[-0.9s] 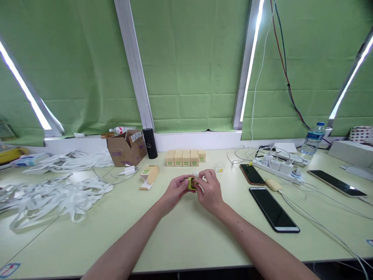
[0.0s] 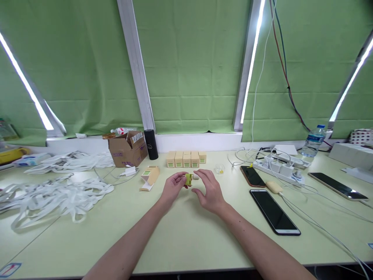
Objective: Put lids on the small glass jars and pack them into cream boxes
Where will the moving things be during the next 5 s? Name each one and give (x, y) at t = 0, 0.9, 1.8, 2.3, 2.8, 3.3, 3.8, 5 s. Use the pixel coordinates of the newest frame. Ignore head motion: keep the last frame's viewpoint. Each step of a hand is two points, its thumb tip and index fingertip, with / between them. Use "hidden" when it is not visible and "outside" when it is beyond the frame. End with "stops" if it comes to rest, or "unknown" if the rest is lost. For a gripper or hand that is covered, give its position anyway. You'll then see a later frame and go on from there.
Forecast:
green lid: (188, 180) (193, 181) (193, 182) (195, 180) (197, 178) (194, 181) stops
left hand: (188, 177)/(188, 174) (192, 181)/(190, 184) (192, 181)/(189, 185) (191, 180)/(187, 183) (183, 178)/(183, 176) (191, 187)/(192, 174) stops

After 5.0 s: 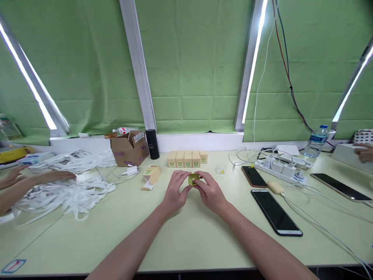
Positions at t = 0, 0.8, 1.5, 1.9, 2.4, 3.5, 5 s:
green lid: (194, 180) (193, 178) (193, 181) (194, 184) (186, 175) (184, 173) (190, 179)
small white insert: hidden hidden hidden hidden (197, 176) (205, 174) (201, 178)
left hand: (190, 184)/(193, 174) (190, 182)/(191, 174) (186, 178)/(189, 177) (192, 188)/(197, 178) (188, 177)/(187, 171) (183, 174)/(182, 169) (191, 179)/(190, 173)
right hand: (198, 185)/(191, 183) (198, 186)/(197, 173) (197, 186)/(195, 175) (195, 186)/(194, 174) (205, 181)/(203, 173) (204, 177)/(204, 173) (197, 181)/(198, 171)

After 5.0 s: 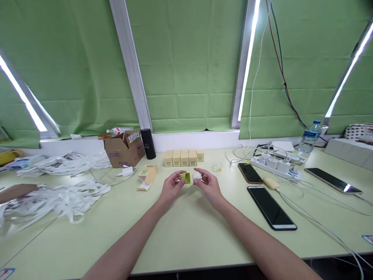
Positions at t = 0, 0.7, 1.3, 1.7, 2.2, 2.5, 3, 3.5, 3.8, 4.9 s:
small white insert: (197, 177) (192, 179) (192, 180) (193, 179) (192, 179) (189, 177) (191, 181) (190, 181) stops
left hand: (187, 179)/(186, 173) (189, 180)/(187, 174) (189, 180)/(187, 176) (190, 182)/(189, 178) (192, 183)/(190, 171) (189, 180)/(188, 171) (189, 181)/(191, 175) (191, 181)/(190, 176) (191, 179)/(190, 176) (193, 180)/(194, 175)
right hand: (193, 180)/(195, 170) (192, 182)/(194, 174) (192, 182)/(191, 175) (191, 181)/(190, 174) (191, 179)/(191, 176) (191, 185)/(192, 173) (193, 186)/(187, 177) stops

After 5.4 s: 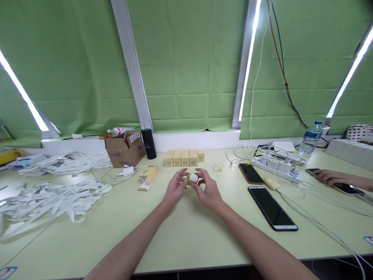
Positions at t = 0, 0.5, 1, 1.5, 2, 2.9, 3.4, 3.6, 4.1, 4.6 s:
green lid: (190, 180) (191, 183) (187, 177) (181, 172) (181, 172) (180, 171) (178, 169) (177, 170) (183, 176) (187, 179)
small glass jar: (218, 167) (218, 167) (218, 167) (218, 167) (202, 179) (193, 184) (190, 187) (190, 181) (189, 184) (189, 185)
left hand: (188, 179)/(188, 170) (187, 187)/(194, 177) (189, 181)/(187, 172) (183, 173)/(180, 170) (183, 174)/(181, 170) (181, 172)/(180, 172) (178, 171)/(179, 172) (177, 170)/(178, 171) (181, 171)/(184, 178) (186, 174)/(187, 182)
right hand: (193, 184)/(194, 171) (195, 175)/(197, 173) (199, 175)/(197, 175) (211, 177)/(213, 169) (199, 188)/(198, 180) (197, 186)/(196, 178) (194, 192)/(185, 186) (193, 185)/(194, 174) stops

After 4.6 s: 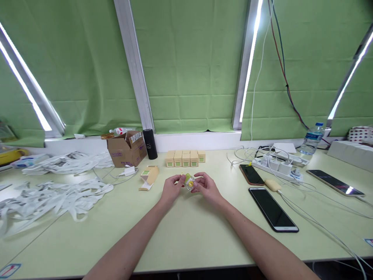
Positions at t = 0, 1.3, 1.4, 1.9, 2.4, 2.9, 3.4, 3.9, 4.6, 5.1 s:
green lid: (188, 179) (194, 172) (192, 174) (192, 175) (192, 178) (196, 173) (192, 178) (188, 180) (188, 180) (192, 183)
small glass jar: (191, 184) (194, 178) (192, 178) (192, 179) (193, 183) (196, 179) (195, 183) (190, 185) (190, 184) (192, 188)
left hand: (187, 175)/(188, 182) (191, 183)/(186, 170) (193, 183)/(188, 170) (192, 182)/(190, 172) (191, 185)/(191, 176) (188, 181)/(186, 169) (191, 187)/(193, 171) (189, 184)/(184, 183) (185, 184)/(185, 185) (191, 191)/(191, 184)
right hand: (193, 183)/(195, 178) (197, 178)/(200, 169) (195, 179)/(198, 169) (194, 181)/(194, 172) (190, 185)/(191, 172) (201, 173)/(199, 172) (197, 177)/(194, 177) (193, 188)/(193, 179) (193, 193)/(189, 177) (193, 189)/(193, 177)

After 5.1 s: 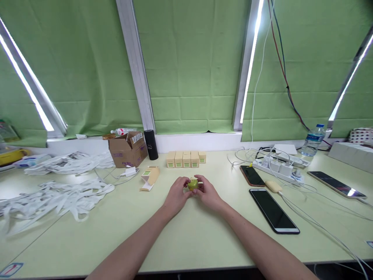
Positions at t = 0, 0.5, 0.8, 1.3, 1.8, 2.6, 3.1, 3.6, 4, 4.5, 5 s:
open cream box: (150, 177) (150, 177) (153, 173) (158, 167) (194, 170) (193, 181) (194, 184) (189, 174) (190, 174) (191, 176) (192, 177)
left hand: (192, 192)/(191, 185) (185, 182)/(184, 178) (155, 173)/(147, 166) (157, 173)/(153, 166) (188, 181)/(186, 169) (186, 184)/(191, 176) (188, 187)/(191, 172) (183, 178)/(176, 165) (182, 178)/(179, 168) (189, 183)/(189, 174) (191, 182)/(191, 174)
right hand: (194, 190)/(193, 177) (197, 195)/(195, 177) (199, 196)/(197, 179) (199, 195)/(198, 175) (191, 185)/(195, 176) (204, 182)/(196, 176) (199, 187)/(198, 172) (196, 189)/(198, 170) (198, 183)/(194, 171) (196, 184)/(195, 170) (196, 180)/(196, 170)

